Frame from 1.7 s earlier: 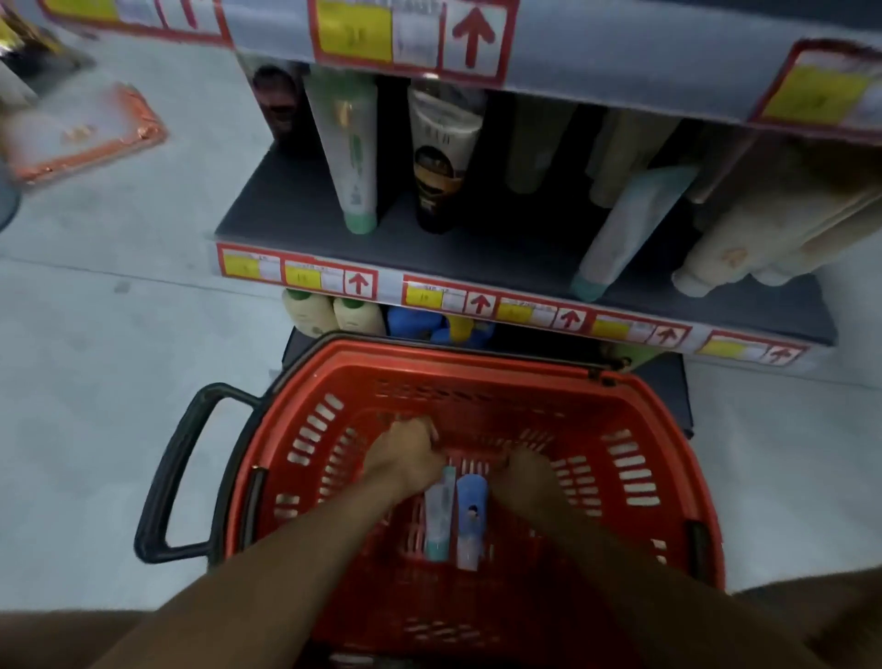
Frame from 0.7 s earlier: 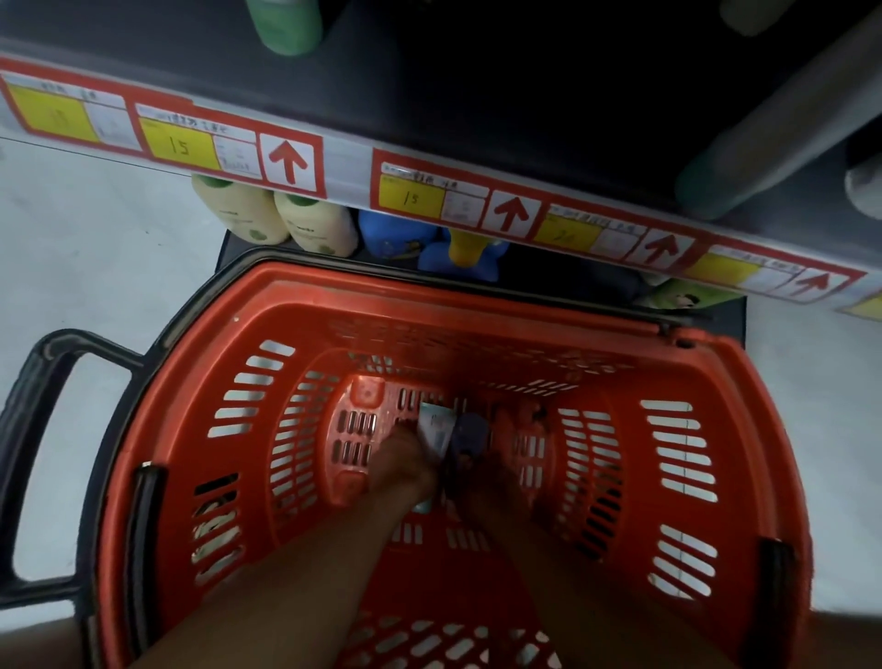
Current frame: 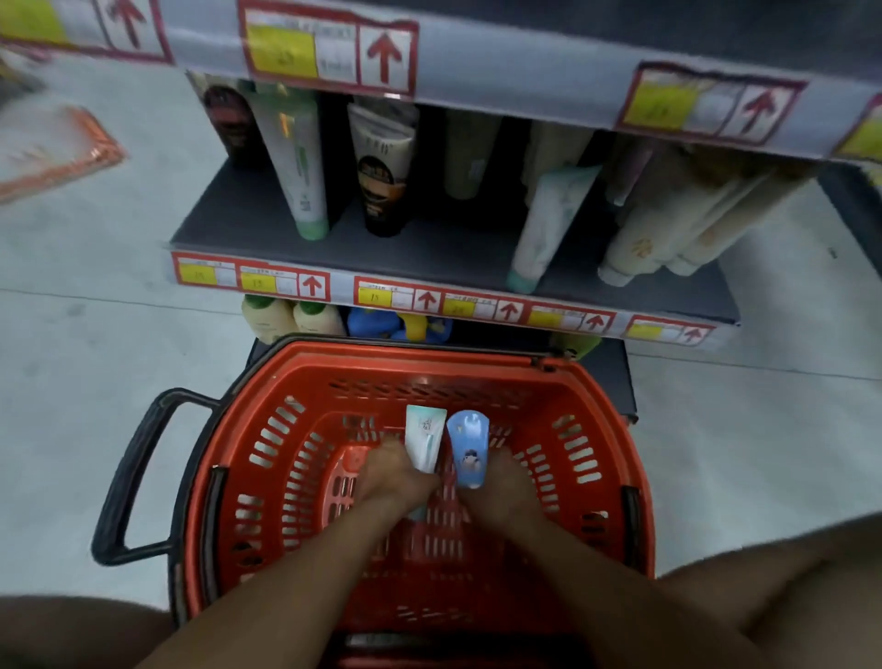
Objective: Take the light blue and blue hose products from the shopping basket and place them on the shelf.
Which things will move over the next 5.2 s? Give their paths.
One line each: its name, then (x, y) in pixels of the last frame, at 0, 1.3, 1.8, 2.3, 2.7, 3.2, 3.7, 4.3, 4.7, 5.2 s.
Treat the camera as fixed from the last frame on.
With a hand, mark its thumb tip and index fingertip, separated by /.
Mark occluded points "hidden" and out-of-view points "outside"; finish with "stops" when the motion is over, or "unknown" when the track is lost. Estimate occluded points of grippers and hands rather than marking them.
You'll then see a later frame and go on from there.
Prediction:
pale light blue tube with teal cap: (422, 452) outside outside outside outside outside outside outside stops
blue tube with cartoon child: (469, 451) outside outside outside outside outside outside outside outside outside
left hand: (437, 478)/(406, 456) outside outside outside outside outside outside outside outside outside
right hand: (456, 470)/(479, 475) outside outside outside outside outside outside outside outside outside

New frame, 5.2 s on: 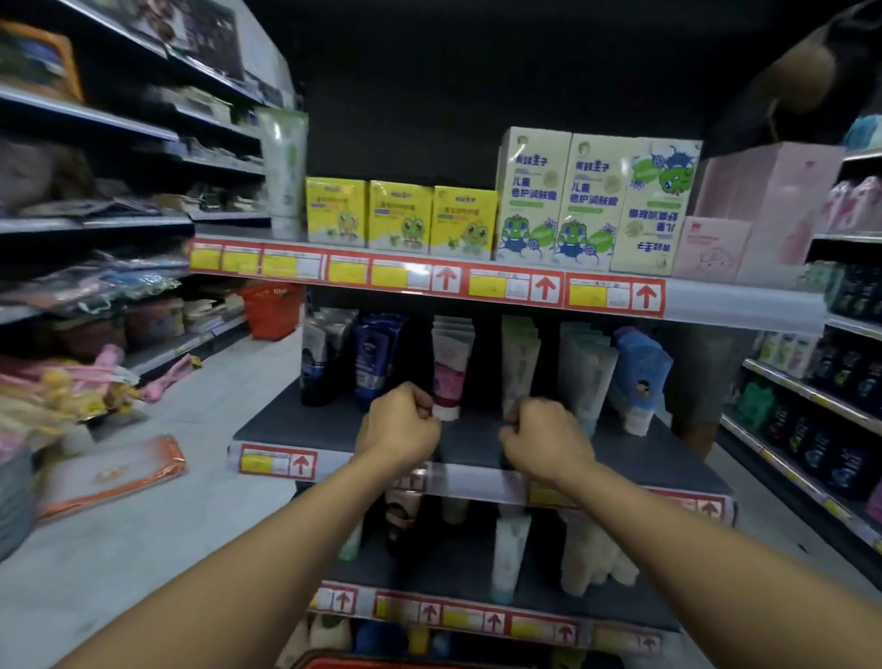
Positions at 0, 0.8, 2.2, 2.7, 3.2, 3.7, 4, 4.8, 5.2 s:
left hand: (433, 417)/(432, 410) (309, 401)/(295, 377) (328, 396)/(300, 386) (323, 396)/(300, 385) (322, 396)/(299, 386) (323, 397)/(299, 387) (314, 396)/(280, 371) (436, 402)/(435, 389) (462, 407)/(424, 383)
right hand: (508, 427)/(512, 425) (355, 406)/(387, 394) (356, 403)/(381, 399) (355, 402)/(381, 400) (355, 402)/(380, 398) (353, 402)/(381, 397) (353, 406)/(383, 396) (504, 412)/(502, 420) (510, 410)/(537, 409)

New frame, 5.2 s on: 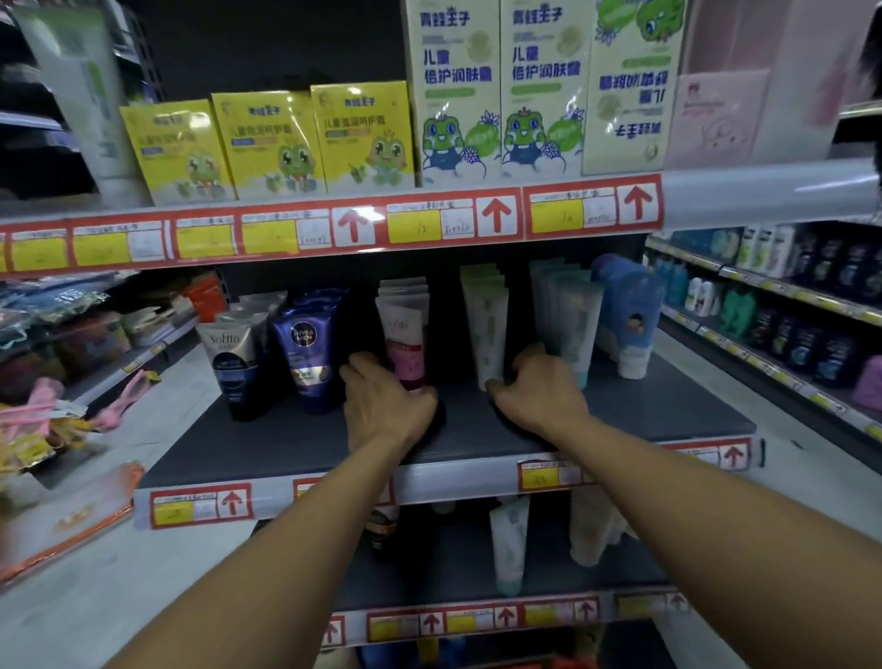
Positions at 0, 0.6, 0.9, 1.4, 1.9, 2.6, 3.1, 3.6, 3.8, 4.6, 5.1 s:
left hand: (429, 387)/(378, 367) (426, 387)/(397, 380) (429, 386)/(391, 382) (431, 388)/(390, 380) (431, 388)/(389, 379) (417, 381)/(404, 374) (529, 394)/(533, 382) (599, 380)/(543, 348) (596, 379)/(547, 354) stops
right hand: (487, 380)/(520, 372) (478, 381)/(508, 375) (479, 385)/(507, 381) (483, 382)/(508, 383) (482, 382)/(508, 382) (484, 406)/(503, 386) (600, 392)/(598, 403) (624, 372)/(667, 355) (613, 373)/(654, 360) (630, 365)/(653, 364) (629, 365)/(652, 361)

